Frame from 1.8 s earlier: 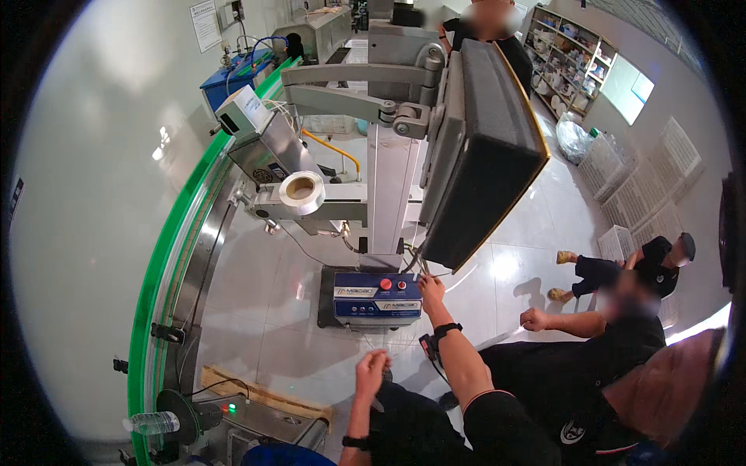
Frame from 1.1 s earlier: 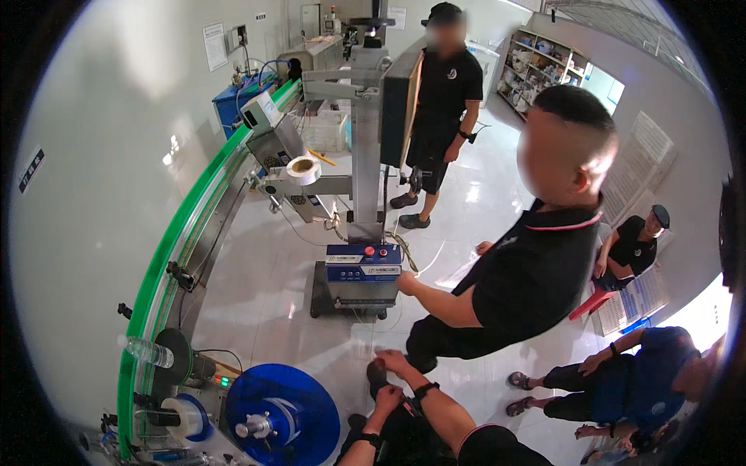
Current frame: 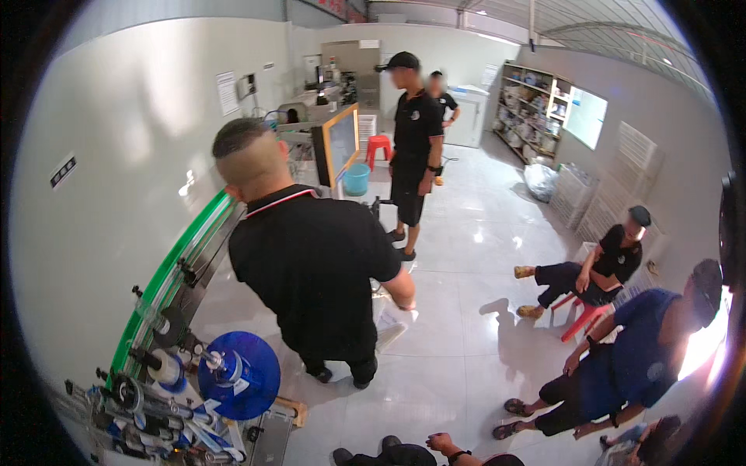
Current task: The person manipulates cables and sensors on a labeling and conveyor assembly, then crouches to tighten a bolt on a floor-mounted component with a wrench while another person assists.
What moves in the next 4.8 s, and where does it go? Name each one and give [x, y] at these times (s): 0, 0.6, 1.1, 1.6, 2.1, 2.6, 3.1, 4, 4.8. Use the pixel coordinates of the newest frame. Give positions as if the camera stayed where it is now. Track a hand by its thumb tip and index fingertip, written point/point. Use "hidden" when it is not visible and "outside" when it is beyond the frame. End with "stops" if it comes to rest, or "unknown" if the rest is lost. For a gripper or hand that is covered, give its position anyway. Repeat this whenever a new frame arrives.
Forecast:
right hand: [428, 436]/[424, 438] [407, 436]/[405, 439] stops

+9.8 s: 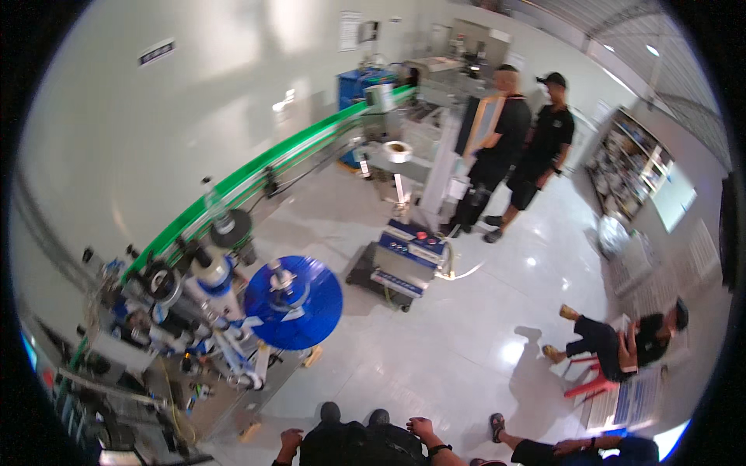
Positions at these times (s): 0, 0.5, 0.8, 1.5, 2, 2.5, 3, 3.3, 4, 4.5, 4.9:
left hand: [303, 436]/[305, 433] [302, 427]/[304, 423] [299, 427]/[303, 425] [302, 429]/[304, 425] [303, 430]/[306, 428] [313, 430]/[317, 427] [320, 436]/[320, 434] [318, 432]/[320, 429] [312, 414]/[310, 413] [360, 408]/[357, 409] [380, 404]/[377, 407]
right hand: [411, 419]/[409, 420] [412, 422]/[408, 424] [412, 423]/[409, 426] [411, 423]/[408, 424] [415, 424]/[412, 426] [426, 424]/[422, 427] [432, 427]/[428, 429] [430, 425]/[427, 426] [430, 418]/[427, 420] [469, 407]/[465, 407] [474, 408]/[470, 410]

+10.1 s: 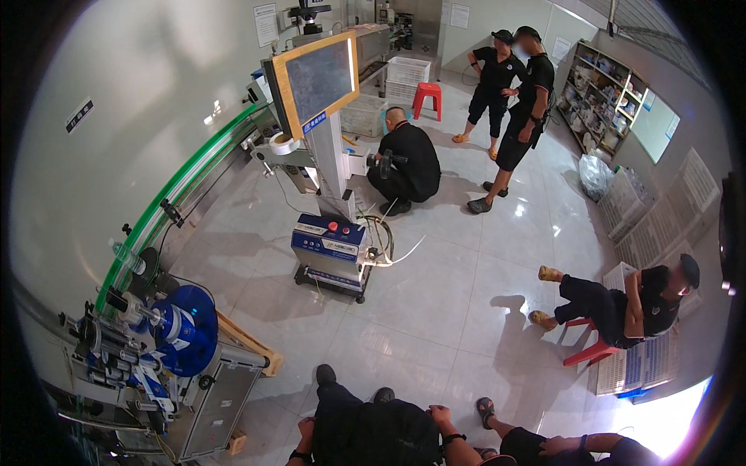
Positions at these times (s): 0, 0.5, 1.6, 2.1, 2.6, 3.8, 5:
left hand: [315, 420]/[318, 419] [318, 418]/[319, 419] [314, 421]/[318, 419] [316, 425]/[318, 424] [315, 425]/[317, 424] [280, 436]/[279, 434] outside
right hand: [431, 406]/[429, 409] [430, 406]/[429, 408] [432, 406]/[429, 408] [431, 410]/[429, 411] [428, 415]/[426, 416] [398, 431]/[398, 432] [416, 393]/[420, 397]

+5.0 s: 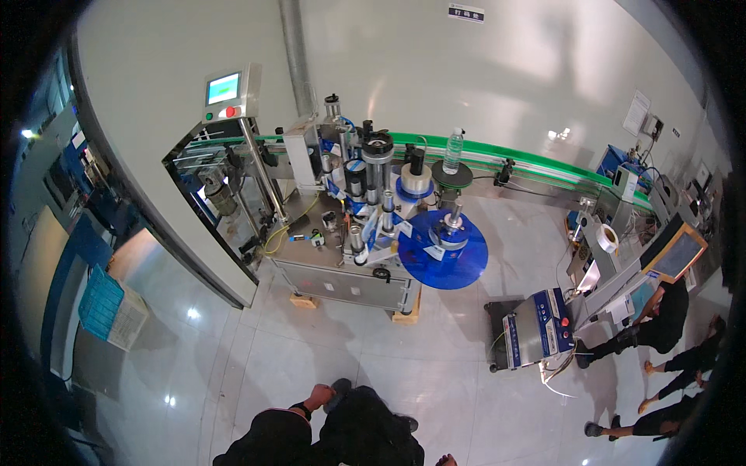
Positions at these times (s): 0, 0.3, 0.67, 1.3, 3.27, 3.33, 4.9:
blue utility knife: [297, 238] [297, 238] [297, 238] [300, 251] [448, 438] [465, 461] [672, 398]
left hand: [332, 396]/[335, 397] [300, 368]/[305, 369] [268, 325]/[271, 325] [297, 251]/[297, 245] [450, 433]/[453, 436] [465, 458]/[466, 462] [619, 390]/[618, 392]
right hand: [444, 456]/[440, 460] [421, 444]/[420, 445] [384, 375]/[382, 376] [349, 381]/[346, 383] [447, 454]/[444, 446] outside/[463, 459] [669, 403]/[667, 400]

